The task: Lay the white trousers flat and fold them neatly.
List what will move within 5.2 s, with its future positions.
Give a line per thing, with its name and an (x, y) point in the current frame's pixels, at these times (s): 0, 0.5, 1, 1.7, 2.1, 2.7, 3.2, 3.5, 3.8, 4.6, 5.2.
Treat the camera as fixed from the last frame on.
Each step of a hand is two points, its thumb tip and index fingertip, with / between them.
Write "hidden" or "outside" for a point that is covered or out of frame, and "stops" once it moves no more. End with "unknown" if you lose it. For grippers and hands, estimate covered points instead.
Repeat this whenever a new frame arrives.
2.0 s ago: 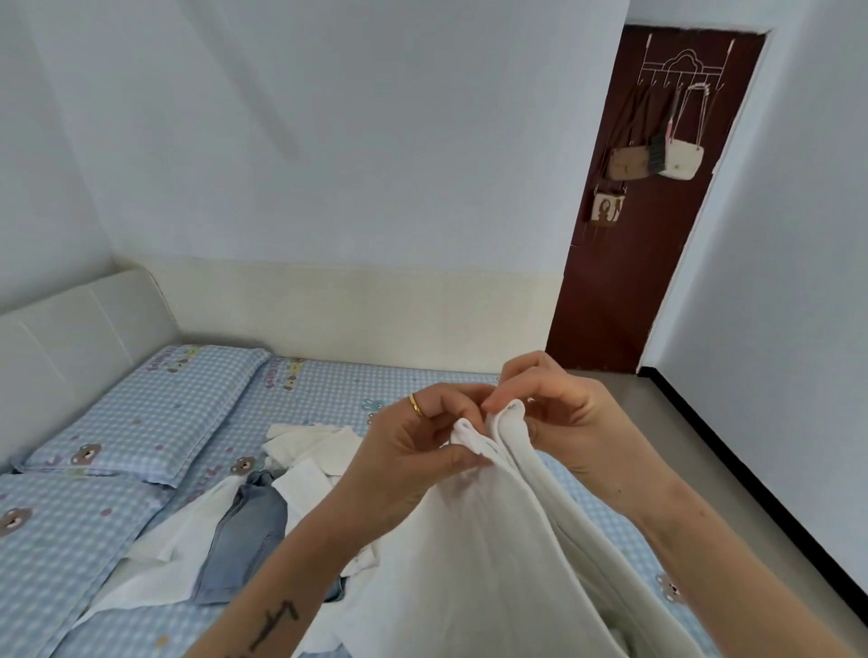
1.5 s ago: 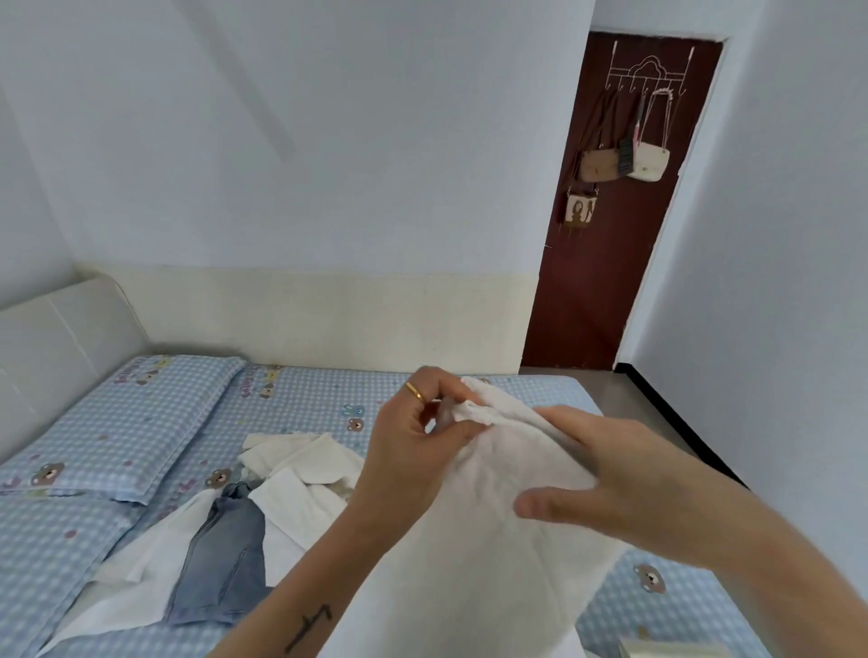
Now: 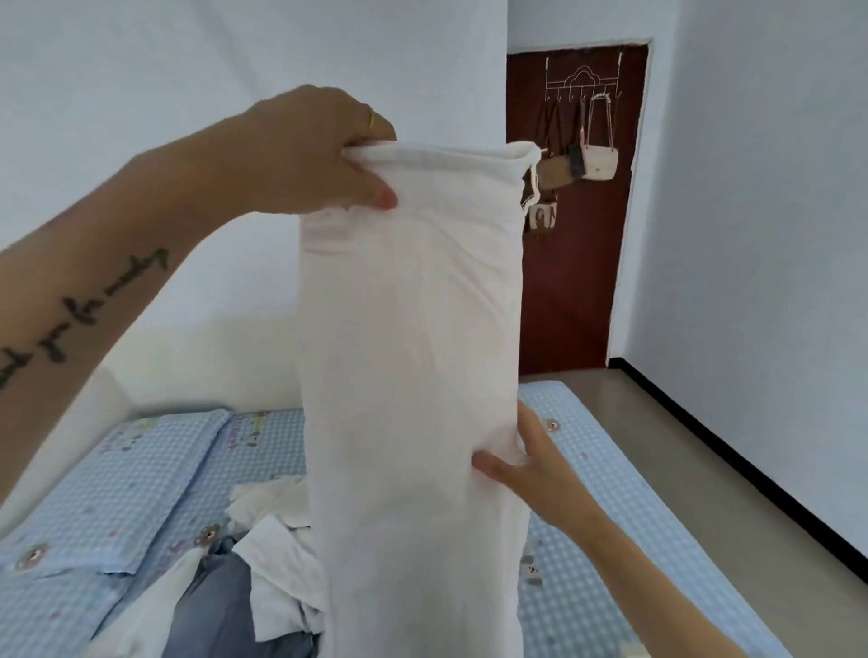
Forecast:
white drawstring trousers: (414, 461) (402, 468) (421, 492) outside outside outside outside outside outside outside outside
right hand: (467, 459)/(484, 401) (495, 421)/(505, 427) (471, 346)/(486, 363) (264, 644)/(285, 638) outside outside outside outside/(555, 652) outside outside outside

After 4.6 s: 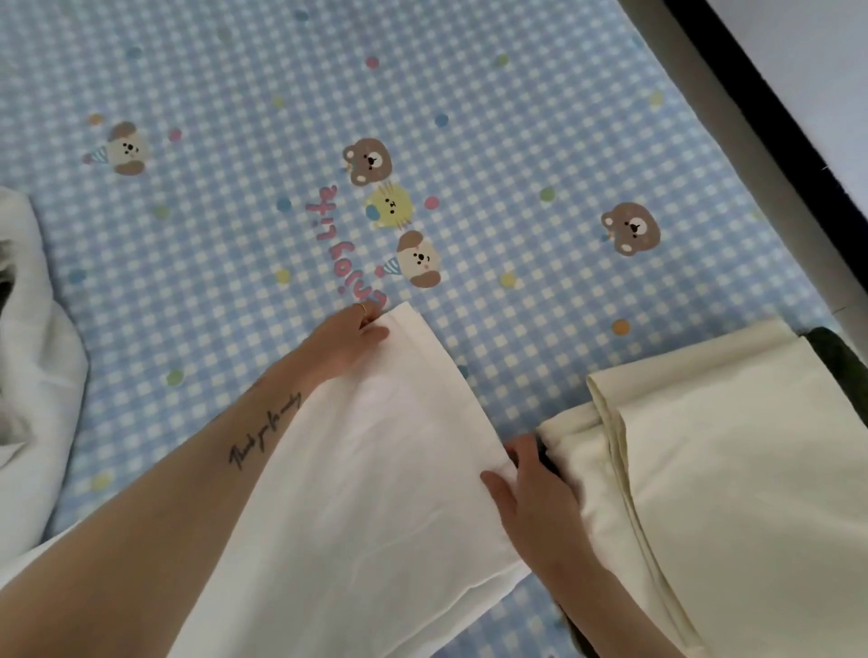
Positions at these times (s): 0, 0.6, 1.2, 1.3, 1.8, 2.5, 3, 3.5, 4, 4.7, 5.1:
white drawstring trousers: (339, 529) (341, 540) (262, 576) (262, 576) (262, 576) outside (245, 602) (258, 599) (190, 649) (322, 557) (306, 559)
left hand: (384, 326)/(383, 327) (395, 330)/(394, 333) outside outside outside outside outside outside outside (399, 346)/(401, 305) (347, 351)/(352, 345)
right hand: (485, 463)/(504, 453) (516, 515)/(531, 489) (215, 542)/(217, 493) (191, 547)/(222, 491) outside outside outside outside/(132, 602) outside/(103, 613) (510, 518)/(528, 465) (483, 525)/(494, 522)

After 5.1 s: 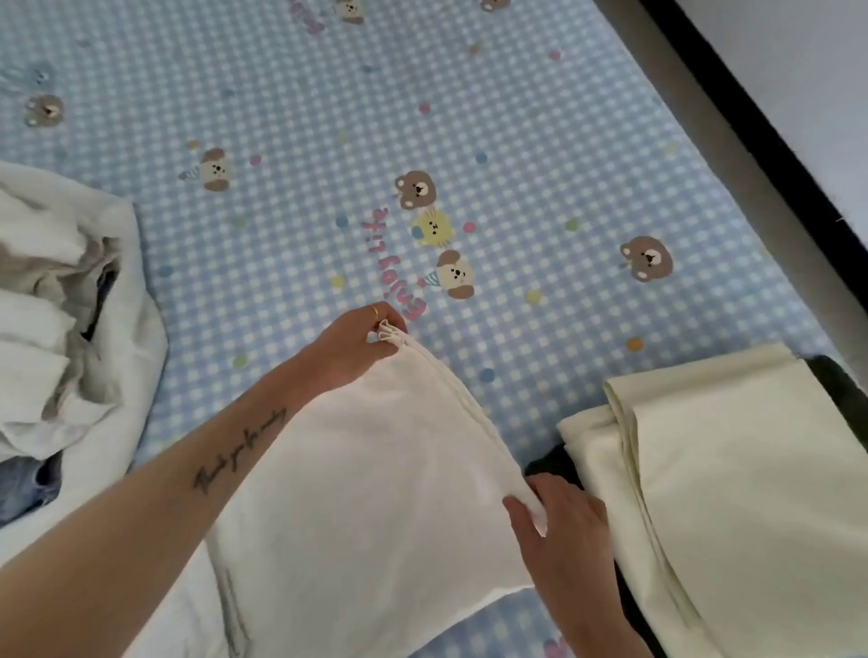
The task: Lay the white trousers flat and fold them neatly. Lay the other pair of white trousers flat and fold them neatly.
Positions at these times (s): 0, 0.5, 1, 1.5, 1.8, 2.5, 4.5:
white drawstring trousers: (353, 516) outside outside outside outside (667, 615) hidden
left hand: (396, 344)/(402, 337) (48, 517)/(40, 516) outside outside outside (472, 609)/(408, 544) unknown
right hand: (506, 504)/(516, 501) outside outside (177, 590)/(196, 536) (193, 596)/(207, 530) outside unknown

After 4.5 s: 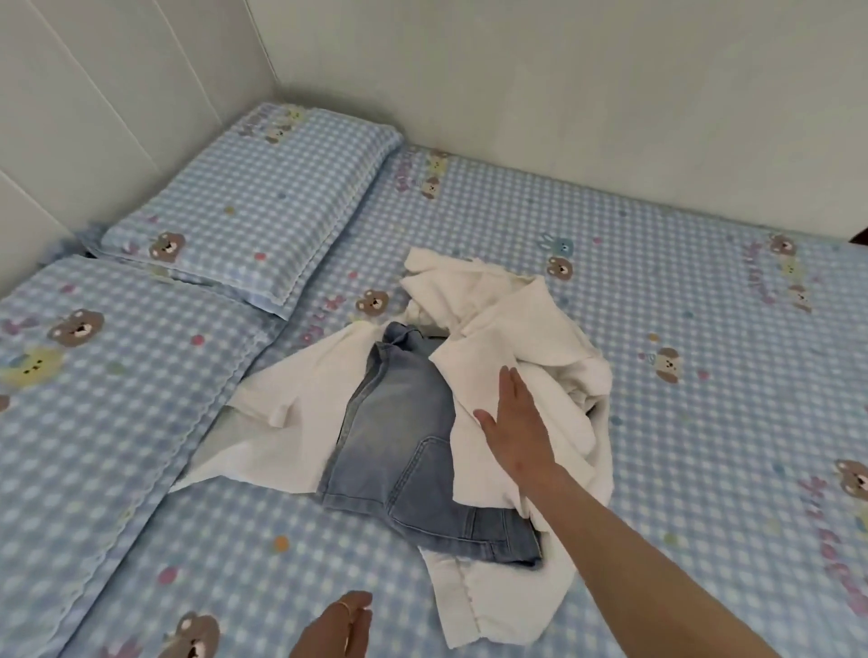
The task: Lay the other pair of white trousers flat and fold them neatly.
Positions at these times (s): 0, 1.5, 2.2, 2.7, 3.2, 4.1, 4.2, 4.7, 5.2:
off-white jeans with pockets: (515, 387) hidden hidden hidden (563, 610) outside outside hidden hidden

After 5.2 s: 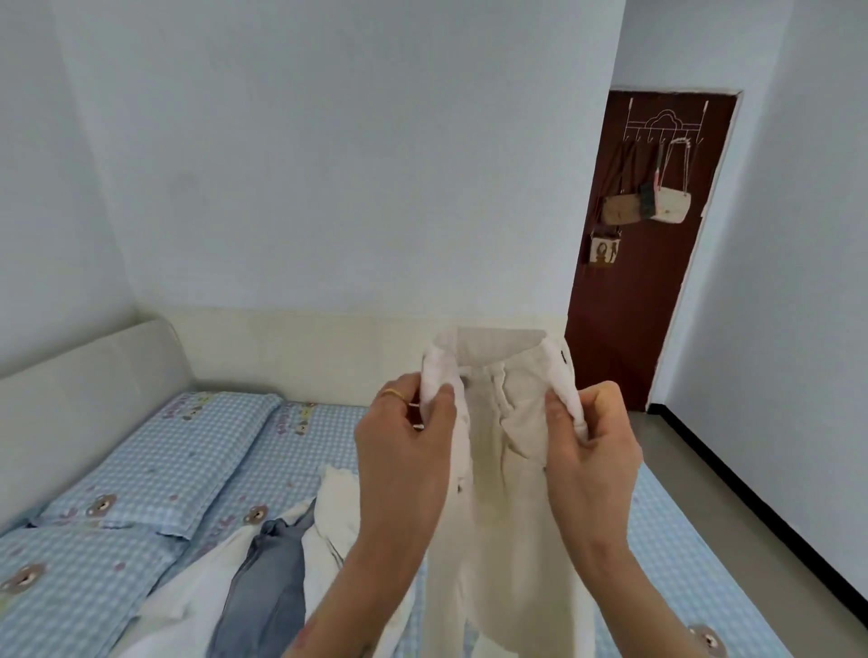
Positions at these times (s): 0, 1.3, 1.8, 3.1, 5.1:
off-white jeans with pockets: (505, 543) (586, 508) (508, 607) outside outside
left hand: (450, 380)/(458, 392) (652, 210)/(608, 217) (348, 382)/(334, 400) outside outside
right hand: (552, 394)/(565, 425) (647, 400)/(647, 427) (481, 453)/(505, 482) outside outside

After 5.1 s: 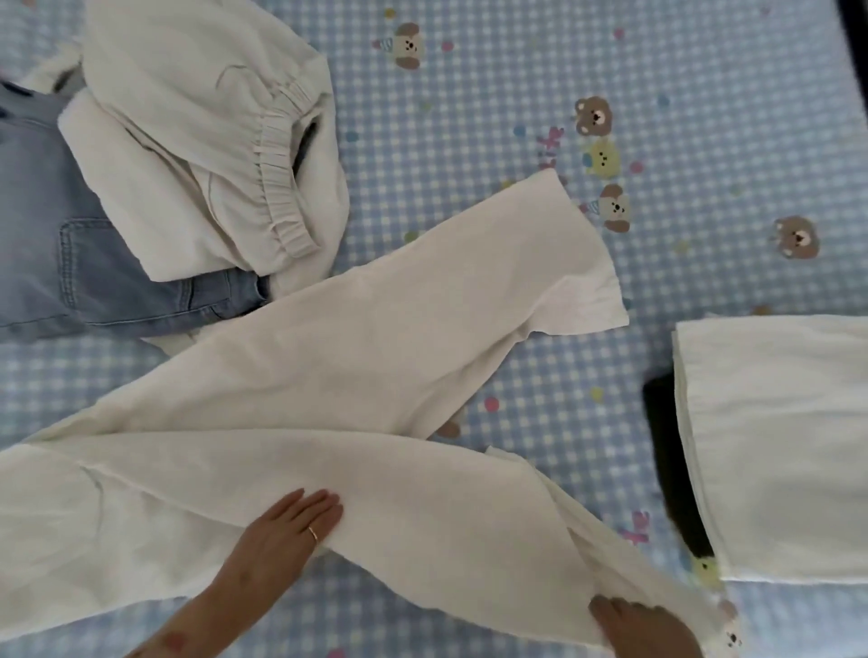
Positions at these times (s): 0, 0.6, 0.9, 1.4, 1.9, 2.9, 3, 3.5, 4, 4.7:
off-white jeans with pockets: (312, 454) (356, 376) (392, 367) (451, 340) (451, 334) (345, 403) stops
left hand: (296, 528)/(335, 506) (283, 296)/(283, 292) (336, 282)/(330, 281) (498, 200)/(493, 202) (509, 179)/(505, 186) (536, 200)/(541, 169) (513, 239)/(510, 204) (434, 313)/(407, 295) (205, 418)/(171, 396) outside
right hand: (598, 526)/(578, 479) (534, 146)/(542, 137) (602, 267)/(611, 260) (639, 281)/(624, 282) (653, 283)/(664, 279) (601, 275)/(616, 246) (523, 272)/(519, 238) (446, 267)/(439, 232) (367, 307)/(378, 275) (89, 524)/(113, 475)

